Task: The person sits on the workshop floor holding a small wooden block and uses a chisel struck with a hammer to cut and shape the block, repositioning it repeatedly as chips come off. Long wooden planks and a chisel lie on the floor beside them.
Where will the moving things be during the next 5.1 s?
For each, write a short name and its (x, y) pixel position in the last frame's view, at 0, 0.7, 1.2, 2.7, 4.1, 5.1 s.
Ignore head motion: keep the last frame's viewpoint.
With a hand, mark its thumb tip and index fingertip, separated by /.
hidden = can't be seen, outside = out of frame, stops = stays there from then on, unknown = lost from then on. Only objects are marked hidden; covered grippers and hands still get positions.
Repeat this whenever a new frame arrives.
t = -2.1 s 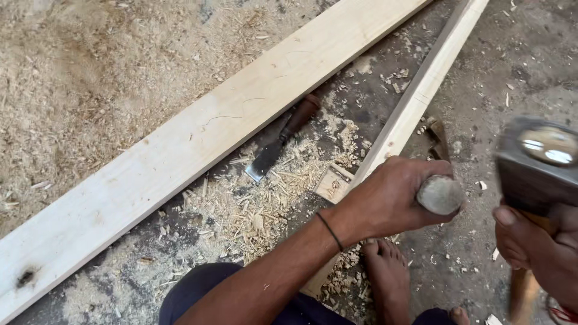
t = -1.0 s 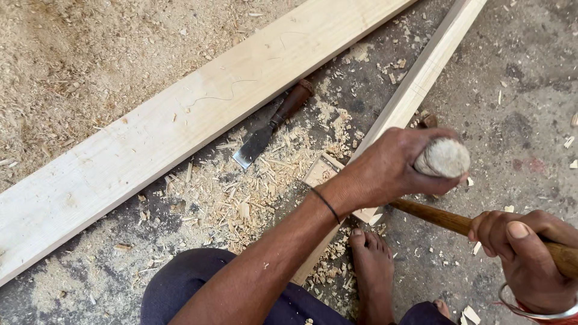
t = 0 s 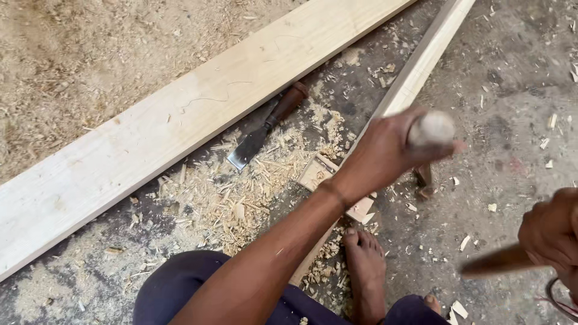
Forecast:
chisel with pale wooden handle: (430, 132) (437, 143) (432, 158) (403, 151) (425, 166) (422, 163)
adze hammer with wooden handle: (510, 258) (513, 232) (533, 245) (524, 260) (544, 240) (535, 262)
left hand: (456, 156)/(445, 127) (452, 173)/(451, 127) (441, 190)/(445, 145) (449, 175)/(432, 168) (441, 191)/(424, 173) (456, 189)/(442, 170)
right hand: (390, 222)/(388, 231) (504, 218)/(488, 230) (356, 229)/(355, 231) (470, 236)/(467, 256) (354, 234)/(357, 226) (494, 246)/(483, 262)

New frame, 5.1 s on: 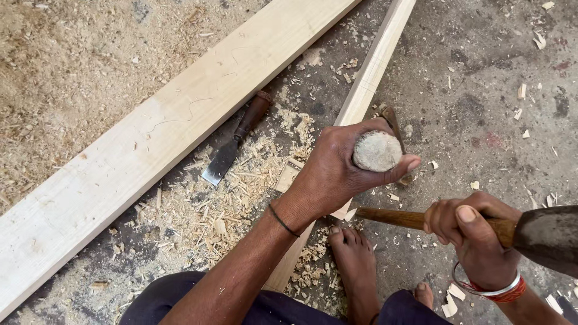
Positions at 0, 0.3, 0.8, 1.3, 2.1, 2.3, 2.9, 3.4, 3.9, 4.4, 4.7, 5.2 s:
chisel with pale wooden handle: (377, 152) (383, 157) (366, 161) (391, 149) (355, 205) (392, 126) (351, 141) (378, 156) (377, 158) (368, 165) (379, 159) (369, 165)
adze hammer with wooden handle: (506, 232) (502, 224) (458, 165) (513, 224) (470, 166) (490, 213) (505, 224) (531, 221) (483, 172) (446, 162) (538, 232) (497, 193)
left hand: (410, 172)/(397, 155) (414, 177)/(400, 159) (409, 177)/(401, 151) (409, 174)/(403, 145) (400, 198)/(388, 180) (421, 149)/(403, 143) (397, 151)/(383, 147) (415, 170)/(398, 159) (409, 180)/(399, 149) (401, 187)/(398, 150) (405, 180)/(390, 165) (394, 169)/(394, 152)
right hand: (466, 222)/(459, 239) (445, 198)/(433, 205) (346, 233)/(350, 227) (343, 230)/(348, 226) (433, 196)/(440, 205) (441, 206)/(446, 220) (450, 203)/(449, 225) (461, 197)/(467, 216) (346, 237)/(349, 229) (411, 196)/(405, 179) (337, 224)/(339, 221) (426, 207)/(423, 200)

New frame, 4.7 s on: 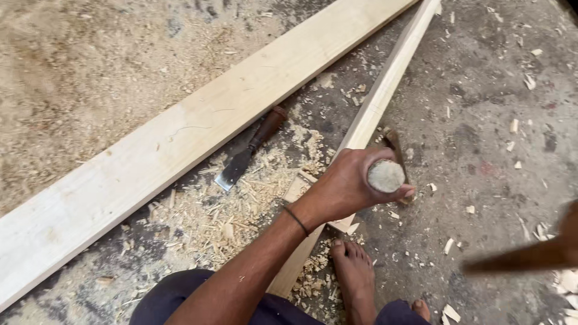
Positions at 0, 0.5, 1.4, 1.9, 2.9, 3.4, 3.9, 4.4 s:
chisel with pale wooden handle: (385, 176) (376, 180) (362, 154) (356, 161) (347, 175) (335, 175) stops
adze hammer with wooden handle: (528, 256) (491, 214) (501, 258) (501, 260) (467, 254) (464, 246) (477, 260) (467, 257)
left hand: (408, 197)/(394, 183) (399, 185)/(400, 170) (392, 162)/(381, 163) (388, 172)/(377, 170) (377, 178)/(361, 179) (366, 174)/(354, 172) (367, 179)/(357, 178) (365, 178)/(354, 180)
right hand: (338, 238)/(340, 236) (425, 224)/(423, 218) (454, 230)/(453, 252) (453, 231)/(455, 252) (422, 226)/(429, 243) (404, 221)/(407, 232) (430, 224)/(427, 244) (427, 222)/(424, 244)

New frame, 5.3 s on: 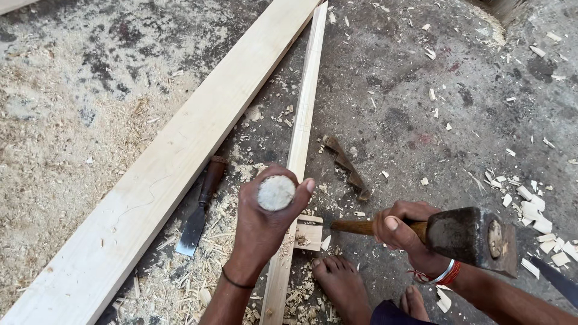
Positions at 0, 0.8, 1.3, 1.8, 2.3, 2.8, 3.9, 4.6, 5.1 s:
chisel with pale wooden handle: (275, 193) (303, 208) (317, 204) (323, 192) (328, 187) (327, 190) (274, 182) (260, 284) (267, 290)
adze hammer with wooden handle: (438, 235) (446, 234) (445, 224) (483, 214) (467, 170) (449, 127) (444, 207) (433, 247) (430, 274)
left hand: (309, 184)/(302, 196) (335, 205)/(325, 203) (345, 212)/(337, 201) (346, 205)/(337, 193) (348, 205)/(339, 180) (347, 205)/(335, 179) (315, 185)/(304, 179) (308, 270)/(294, 269) (304, 268)/(292, 276)
right hand: (394, 219)/(400, 239) (400, 221)/(408, 239) (463, 205)/(461, 229) (322, 255)/(325, 249) (324, 250)/(329, 244) (341, 258)/(342, 252) (404, 201)/(416, 217) (315, 275)/(313, 267) (316, 280)/(313, 269)

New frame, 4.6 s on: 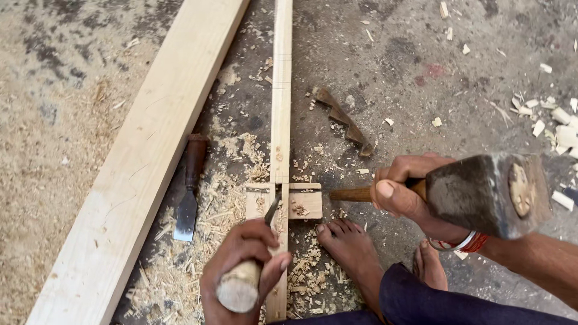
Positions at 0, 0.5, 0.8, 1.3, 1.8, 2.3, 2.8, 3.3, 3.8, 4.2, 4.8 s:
chisel with pale wooden handle: (246, 273) (254, 278) (253, 277) (251, 276) (255, 274) (259, 273) (261, 272) (268, 270) (269, 234) (275, 213) (282, 190)
adze hammer with wooden handle: (447, 192) (445, 219) (446, 219) (449, 217) (450, 216) (450, 215) (448, 215) (445, 214) (423, 211) (315, 189) (330, 143)
left hand: (299, 250)/(282, 252) (294, 248)/(280, 259) (294, 249)/(280, 259) (295, 247)/(281, 258) (300, 246)/(284, 256) (302, 245)/(287, 254) (304, 245)/(289, 252) (313, 245)/(299, 253) (309, 205)/(300, 214) (305, 181)/(303, 173) (316, 177)/(306, 163)
right hand: (323, 236)/(320, 227) (326, 239)/(322, 228) (324, 237)/(323, 227) (327, 238)/(322, 228) (323, 234)/(328, 228) (326, 234)/(326, 225) (329, 237)/(323, 227) (331, 237)/(324, 227) (333, 236)/(324, 225) (337, 218)/(335, 209) (329, 226)/(326, 217)

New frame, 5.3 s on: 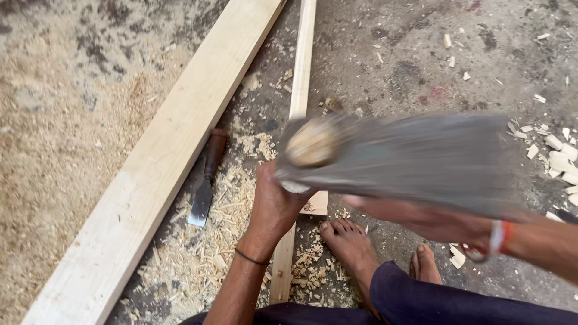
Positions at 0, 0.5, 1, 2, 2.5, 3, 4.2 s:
chisel with pale wooden handle: (294, 185) (292, 187) (253, 178) (273, 181) (289, 179) (311, 164) (312, 135)
adze hammer with wooden handle: (384, 165) (418, 161) (440, 179) (446, 160) (437, 114) (480, 114) (464, 109)
left hand: (322, 178)/(316, 166) (327, 171)/(310, 153) (289, 164)/(282, 172) (311, 172)/(303, 179) (319, 177)/(311, 157) (336, 174)/(324, 155) (328, 144)/(320, 118)
right hand: (329, 235)/(326, 228) (365, 191)/(366, 176) (385, 178)/(397, 194) (364, 186)/(368, 193) (338, 228)/(345, 221) (341, 216)/(344, 206) (440, 124)/(455, 145)

